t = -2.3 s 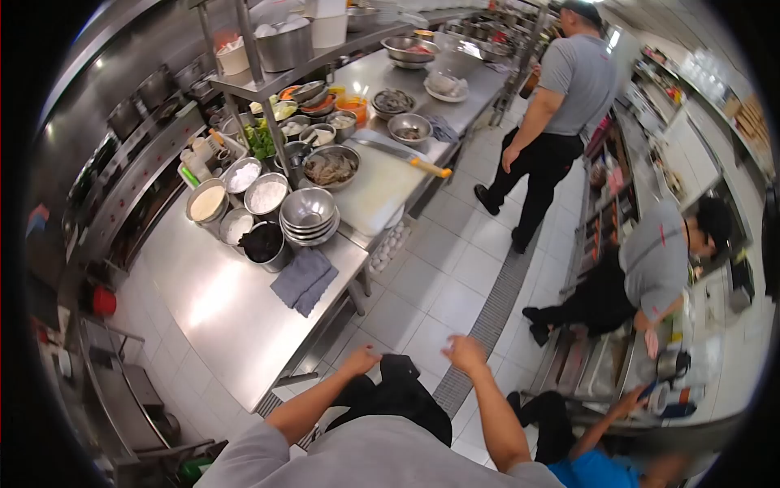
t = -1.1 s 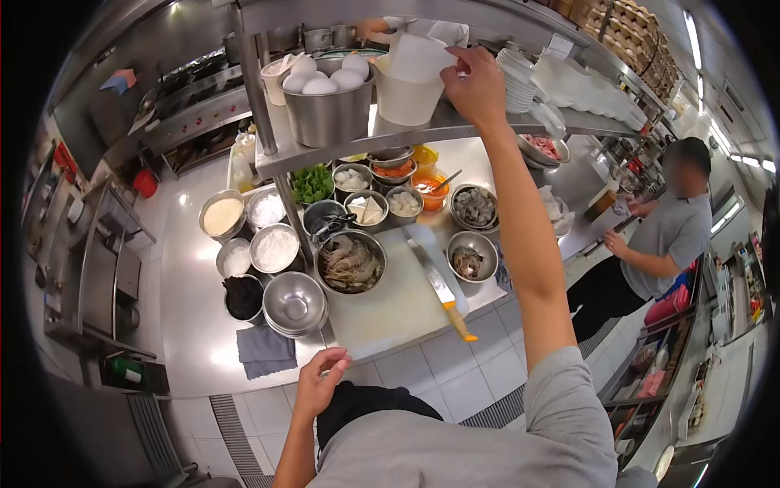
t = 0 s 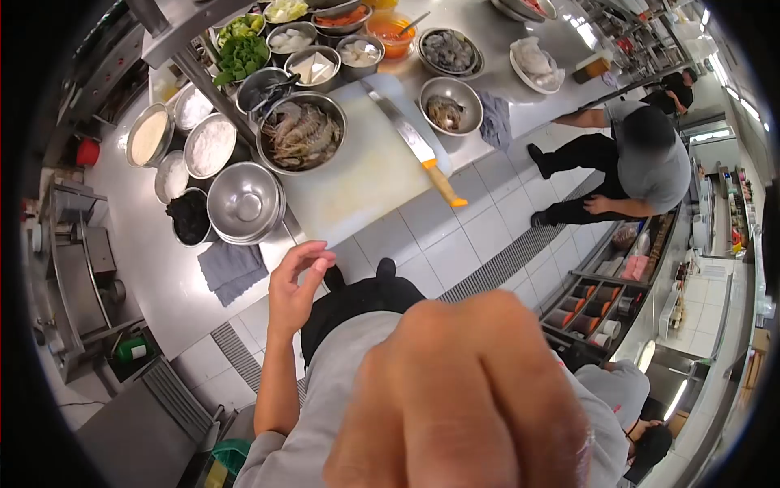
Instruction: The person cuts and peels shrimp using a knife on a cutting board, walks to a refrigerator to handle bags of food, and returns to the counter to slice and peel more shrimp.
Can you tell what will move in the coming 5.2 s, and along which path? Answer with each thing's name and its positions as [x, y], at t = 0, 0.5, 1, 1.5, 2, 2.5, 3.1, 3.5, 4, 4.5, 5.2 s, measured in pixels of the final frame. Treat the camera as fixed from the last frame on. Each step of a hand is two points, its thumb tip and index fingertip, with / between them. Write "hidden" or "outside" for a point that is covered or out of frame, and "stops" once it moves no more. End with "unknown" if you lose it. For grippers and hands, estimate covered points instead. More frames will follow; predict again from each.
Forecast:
white paper tissue: hidden hidden [538, 386] [518, 402] [293, 449] [233, 440] [158, 362] [285, 224] [338, 266] [378, 257] [361, 245]
left hand: [323, 259]/[323, 243] [334, 266]/[333, 250] [354, 245]/[353, 232] [345, 248]/[346, 233] [301, 270]/[301, 255] [283, 265]/[284, 251] [280, 260]/[278, 237] [276, 238]/[268, 218] [332, 255]/[331, 236] [370, 262]/[368, 247] [347, 256]/[353, 242]
right hand: outside outside [616, 404]/[604, 414] [655, 403]/[641, 416] outside outside [263, 352]/[274, 323] [294, 225]/[301, 178] [361, 254]/[353, 253] [385, 257]/[378, 235] [365, 240]/[360, 239]

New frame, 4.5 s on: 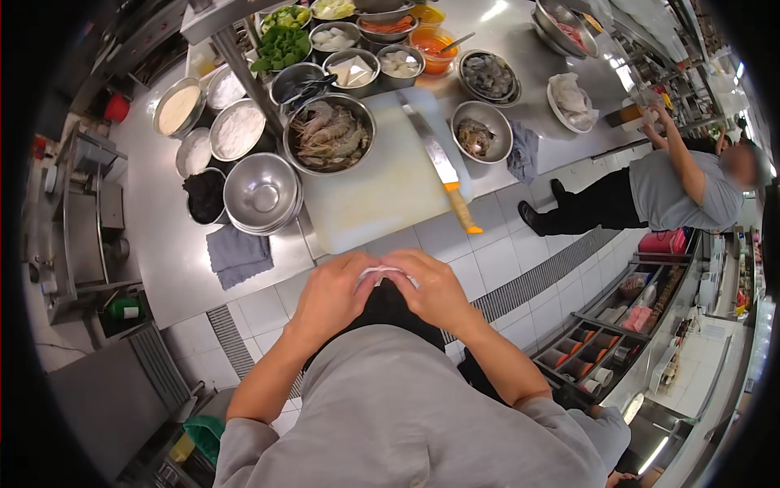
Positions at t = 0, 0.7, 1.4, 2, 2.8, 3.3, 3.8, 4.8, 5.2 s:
white paper tissue: [385, 273] [370, 258] [365, 272] [269, 358] [203, 417] [152, 427] [154, 420] hidden hidden
left hand: [376, 276]/[377, 262] [355, 266]/[362, 254] [298, 312]/[315, 310] [258, 350]/[286, 359] [215, 440]/[213, 429] [172, 452]/[170, 450] [160, 418]/[158, 420] outside outside
right hand: [392, 274]/[389, 251] [375, 254]/[370, 252] [358, 274]/[349, 272] [327, 304]/[351, 327] [205, 422]/[205, 417] [155, 430]/[152, 428] [155, 426]/[151, 424] outside outside

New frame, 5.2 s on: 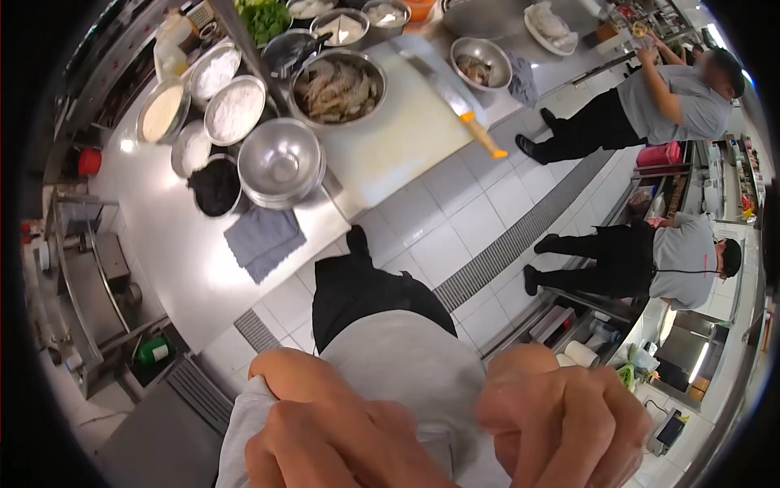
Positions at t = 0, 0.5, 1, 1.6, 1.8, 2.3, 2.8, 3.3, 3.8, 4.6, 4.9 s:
left hand: outside [285, 102]/[235, 26] [696, 152]/[701, 115] [739, 238]/[742, 224] [737, 274]/[739, 267] [551, 192]/[545, 147] [362, 82]/[355, 74] [694, 167]/[682, 123] [720, 167]/[712, 152] [713, 234]/[725, 160] [705, 221]/[722, 180]
right hand: outside [589, 180]/[625, 97] [688, 164]/[701, 127] [722, 246]/[723, 250] [715, 296]/[725, 296] [639, 219]/[651, 197] [475, 125]/[476, 111] [510, 121]/[506, 111] [577, 129]/[578, 117] [638, 135]/[628, 118] [601, 137]/[599, 124]

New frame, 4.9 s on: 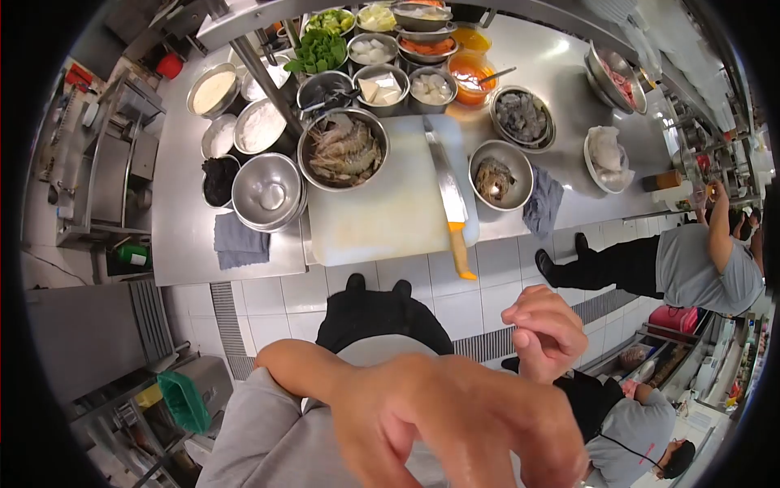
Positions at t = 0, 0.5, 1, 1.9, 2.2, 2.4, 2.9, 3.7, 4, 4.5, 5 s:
large knife with yellow handle: [450, 199] [450, 199] [450, 199] [447, 236] [438, 256] [444, 263] [436, 269] [426, 271] [404, 278] [368, 279] [384, 332]
raw shrimp: hidden hidden hidden hidden [411, 129] [434, 182] [433, 195] [428, 210] stops
left hand: outside outside [443, 374]/[451, 317] [369, 153]/[362, 140] [417, 136]/[412, 125] [419, 201]/[417, 193] [416, 215]/[429, 199] [465, 183]/[461, 146] [467, 186]/[464, 149] [460, 185]/[461, 149] [440, 201]/[454, 198]
right hand: [505, 334]/[515, 319] [475, 285]/[477, 273] [463, 259]/[464, 249] [440, 270]/[453, 264] [432, 278]/[440, 279] [438, 285]/[444, 285] [436, 294]/[437, 295] [424, 291]/[419, 301] [398, 301]/[394, 311] [352, 301]/[350, 310] [366, 361]/[367, 367]

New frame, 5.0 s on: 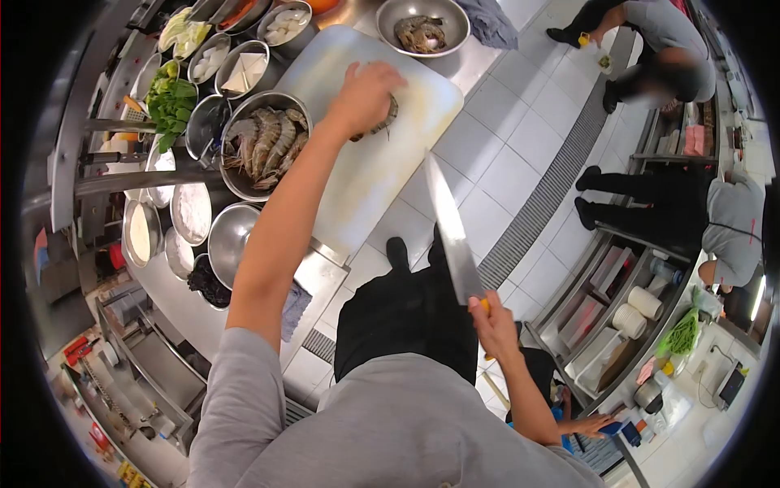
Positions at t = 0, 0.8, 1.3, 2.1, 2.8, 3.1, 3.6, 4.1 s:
large knife with yellow handle: [461, 259] [390, 92] stops
raw shrimp: [388, 112] [357, 148] [295, 194] [247, 185] hidden hidden hidden hidden
left hand: [391, 96]/[400, 81] [345, 157]/[345, 145] [294, 205]/[285, 201] [256, 193]/[234, 202] [398, 17]/[389, 6] [284, 86]/[270, 85] [303, 161]/[293, 160] [283, 166]/[283, 160]
right hand: [470, 300]/[476, 303] [378, 156]/[366, 138] [345, 163]/[342, 161] [327, 174]/[327, 164] [497, 74]/[494, 72] [402, 58]/[398, 54] [294, 99]/[279, 98] [291, 86]/[267, 78]

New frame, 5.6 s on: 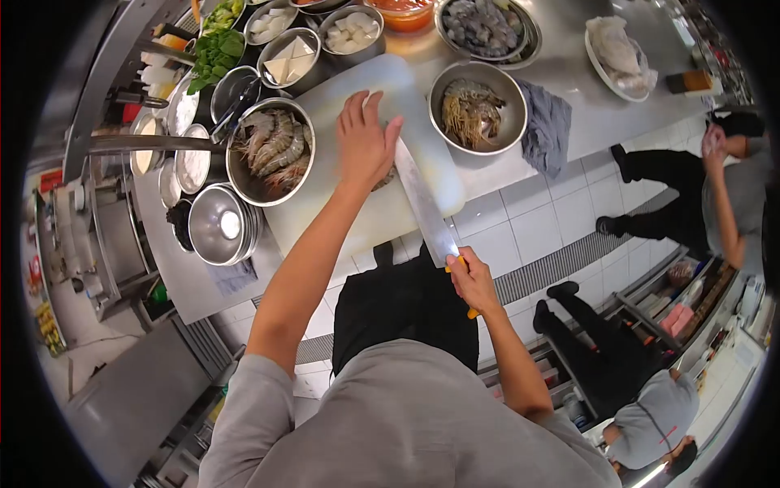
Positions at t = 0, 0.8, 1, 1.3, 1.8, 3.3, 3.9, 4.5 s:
large knife with yellow handle: [435, 228] [379, 267] [367, 276] [380, 305] [427, 173] [415, 159] stops
raw shrimp: [385, 177] [386, 176] [388, 173] [386, 172] [378, 176] [481, 104] hidden hidden
left hand: [401, 119]/[378, 89] [414, 121]/[386, 87] [413, 122]/[386, 88] [410, 116]/[387, 88] [365, 165]/[384, 156] [481, 101]/[459, 90] [233, 294]/[229, 287] [239, 302]/[237, 294]
right hand: [450, 255]/[451, 259] [379, 293]/[383, 293] [365, 304]/[369, 305] [384, 334]/[388, 336] [432, 218]/[436, 192] [514, 235]/[517, 230] [306, 154]/[310, 149] [311, 132]/[301, 119]

